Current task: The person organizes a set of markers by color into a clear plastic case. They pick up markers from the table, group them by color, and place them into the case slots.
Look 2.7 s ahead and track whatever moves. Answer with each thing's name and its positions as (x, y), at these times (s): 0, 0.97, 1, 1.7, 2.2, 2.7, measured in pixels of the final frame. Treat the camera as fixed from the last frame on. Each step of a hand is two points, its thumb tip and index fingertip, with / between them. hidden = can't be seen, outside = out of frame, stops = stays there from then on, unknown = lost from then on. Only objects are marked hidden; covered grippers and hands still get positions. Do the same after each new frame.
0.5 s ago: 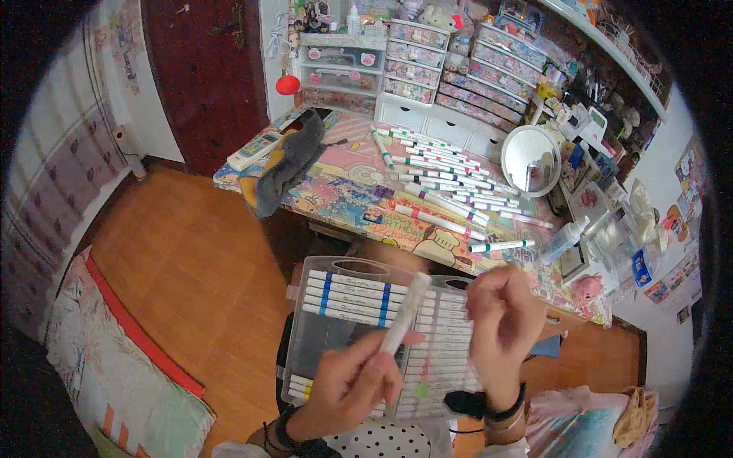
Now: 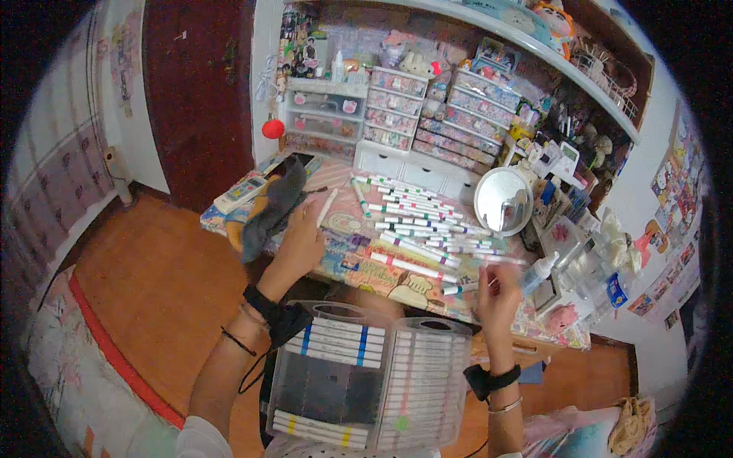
white marker with light green bands: hidden hidden hidden (333, 276) (373, 325) (225, 323)
white marker with teal bands: (470, 287) (470, 287) (470, 287) (470, 287) (395, 353) (206, 297)
left hand: (321, 229)/(315, 201) (323, 233)/(309, 202) (322, 232)/(309, 201) (320, 241)/(339, 244) (373, 314)/(372, 280) (212, 291)/(228, 306)
right hand: (484, 271)/(488, 276) (450, 259)/(456, 255) (450, 260)/(456, 256) (447, 319)/(475, 276) (371, 325)/(372, 281) (362, 195)/(363, 197)

